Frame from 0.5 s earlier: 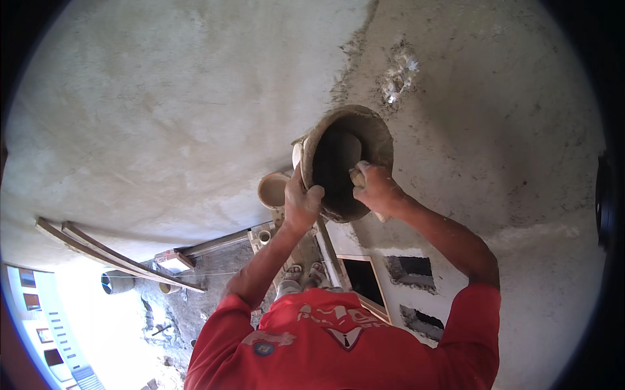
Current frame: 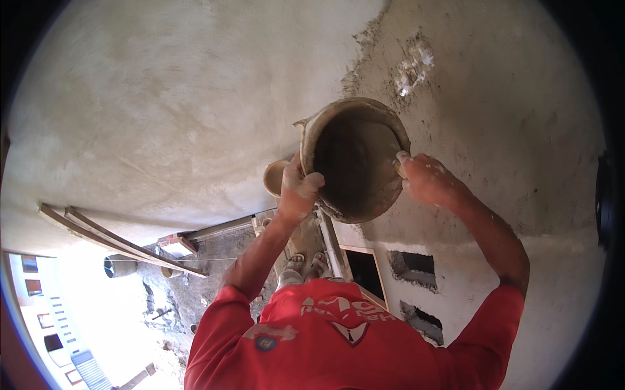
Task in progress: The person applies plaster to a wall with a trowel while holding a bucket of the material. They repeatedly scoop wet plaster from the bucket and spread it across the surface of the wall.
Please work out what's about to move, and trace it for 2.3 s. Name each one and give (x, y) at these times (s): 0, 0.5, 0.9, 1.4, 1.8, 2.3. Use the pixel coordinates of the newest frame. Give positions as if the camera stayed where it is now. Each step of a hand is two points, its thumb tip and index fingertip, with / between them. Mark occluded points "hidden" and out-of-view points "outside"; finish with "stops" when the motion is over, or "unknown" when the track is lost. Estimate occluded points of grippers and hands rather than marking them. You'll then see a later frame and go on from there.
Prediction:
plaster-coated bucket: (353, 159) (356, 168) (358, 167) (365, 166) (366, 157) (344, 123)
wooden-handled trowel: (386, 156) (371, 180) (384, 176) (387, 190) (375, 168) (390, 107)
left hand: (320, 182)/(324, 153) (320, 176)/(328, 147) (325, 180)/(328, 152) (345, 181)/(343, 145) (332, 171)/(335, 144) (306, 149)/(310, 121)
right hand: (408, 177)/(403, 164) (396, 196)/(388, 181) (403, 191)/(403, 176) (386, 202)/(386, 193) (393, 188)/(397, 172) (428, 146)/(433, 119)

